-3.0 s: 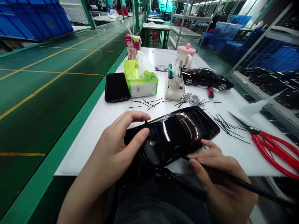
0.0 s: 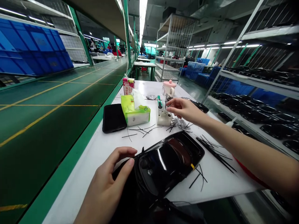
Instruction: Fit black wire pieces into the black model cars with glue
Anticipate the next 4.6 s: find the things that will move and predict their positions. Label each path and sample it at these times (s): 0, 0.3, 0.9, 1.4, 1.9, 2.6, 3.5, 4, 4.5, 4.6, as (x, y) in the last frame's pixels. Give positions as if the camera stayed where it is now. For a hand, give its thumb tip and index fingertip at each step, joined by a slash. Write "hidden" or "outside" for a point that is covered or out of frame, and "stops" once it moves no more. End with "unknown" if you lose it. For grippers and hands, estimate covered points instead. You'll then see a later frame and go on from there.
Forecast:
black model car with yellow tape: (159, 171) (156, 170) (159, 168) (161, 167) (162, 169) (162, 169) (161, 164) stops
thin metal glue needle: (166, 103) (166, 103) (213, 103) (223, 169) (203, 176) (201, 179) (237, 183) (232, 179) (225, 143) (202, 120)
right hand: (165, 109)/(166, 107) (160, 106)/(169, 111) (228, 83)/(225, 95) (246, 154)/(241, 164) (213, 174)/(214, 181) (208, 180)/(211, 185) (244, 185)/(261, 187) (240, 186)/(237, 185) (234, 148)/(232, 150) (209, 118)/(205, 127)

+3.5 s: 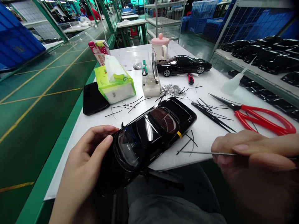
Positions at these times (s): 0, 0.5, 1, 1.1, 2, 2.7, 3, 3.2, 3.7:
black model car with yellow tape: (145, 138) (143, 137) (141, 140) (140, 140) (132, 147) (133, 147) (137, 143) (138, 142) (143, 139)
thin metal glue needle: (220, 154) (215, 149) (208, 101) (175, 71) (147, 72) (145, 68) hidden hidden hidden
left hand: (116, 134)/(114, 132) (116, 133)/(115, 131) (112, 134)/(113, 133) (108, 134)/(113, 132) (107, 139)/(114, 135) (107, 138)/(112, 136) unknown
right hand: (231, 153)/(254, 156) (225, 154)/(221, 154) (222, 108)/(220, 111) (187, 65)/(184, 84) (145, 71)/(153, 71) (150, 75)/(150, 67) (181, 96)/(171, 83) (197, 108)/(185, 100) (191, 198)/(202, 184)

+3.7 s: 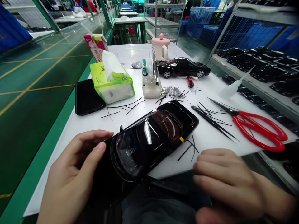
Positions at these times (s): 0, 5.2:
black model car with yellow tape: (143, 143) (12, 106)
left hand: (109, 138)/(107, 136) outside
right hand: (198, 213)/(205, 193) (172, 83)/(167, 72)

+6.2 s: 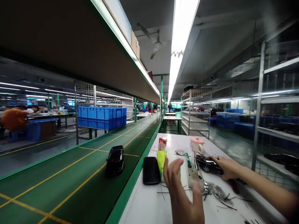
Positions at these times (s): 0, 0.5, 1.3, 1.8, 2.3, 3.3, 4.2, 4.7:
black model car: (216, 167) (226, 159) (214, 145) (215, 165) outside outside outside outside
crumpled white tissue: hidden hidden (218, 174) (218, 174) (218, 174) (221, 179) (223, 167) (223, 167)
left hand: (187, 182)/(180, 161) (192, 191)/(192, 176) (192, 189)/(191, 174) (180, 179)/(176, 168) (184, 200)/(180, 194) (181, 207)/(183, 206) outside/(185, 209) (171, 211)/(168, 194)
right hand: (215, 170)/(211, 162) (221, 162)/(216, 153) (223, 153)/(206, 136) (237, 183)/(209, 151) outside/(191, 210) (217, 172)/(219, 170) (239, 186)/(231, 183) outside

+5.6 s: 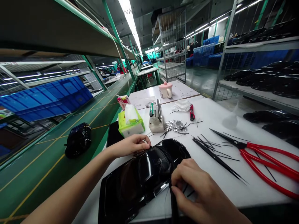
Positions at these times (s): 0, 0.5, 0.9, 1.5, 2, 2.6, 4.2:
black tweezers: (218, 159) (218, 159) (218, 159) (218, 159) (218, 159) (218, 159) (214, 153)
left hand: (153, 146)/(149, 149) (150, 145)/(150, 147) (145, 154)/(149, 151) (153, 148)/(149, 151) stops
right hand: (180, 184)/(179, 193) (179, 186)/(178, 195) (178, 188)/(179, 198) (179, 185)/(181, 196) (180, 185)/(180, 196) (180, 184)/(180, 196) (220, 155)/(213, 151)

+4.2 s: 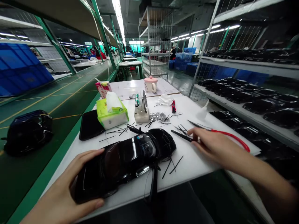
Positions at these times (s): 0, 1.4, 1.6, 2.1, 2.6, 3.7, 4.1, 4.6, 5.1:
black model car: hidden (129, 164) (129, 164) (128, 163) (124, 160) stops
black tweezers: (189, 139) (163, 162) (156, 164) (151, 147) (158, 137) (179, 133) stops
right hand: (194, 138)/(189, 136) (134, 174)/(138, 179) (131, 175)/(136, 180) (127, 172)/(133, 175) (132, 160)/(140, 162) (175, 126)/(173, 129) (162, 114)/(163, 112) (156, 130)/(158, 129) (151, 129)/(153, 132)

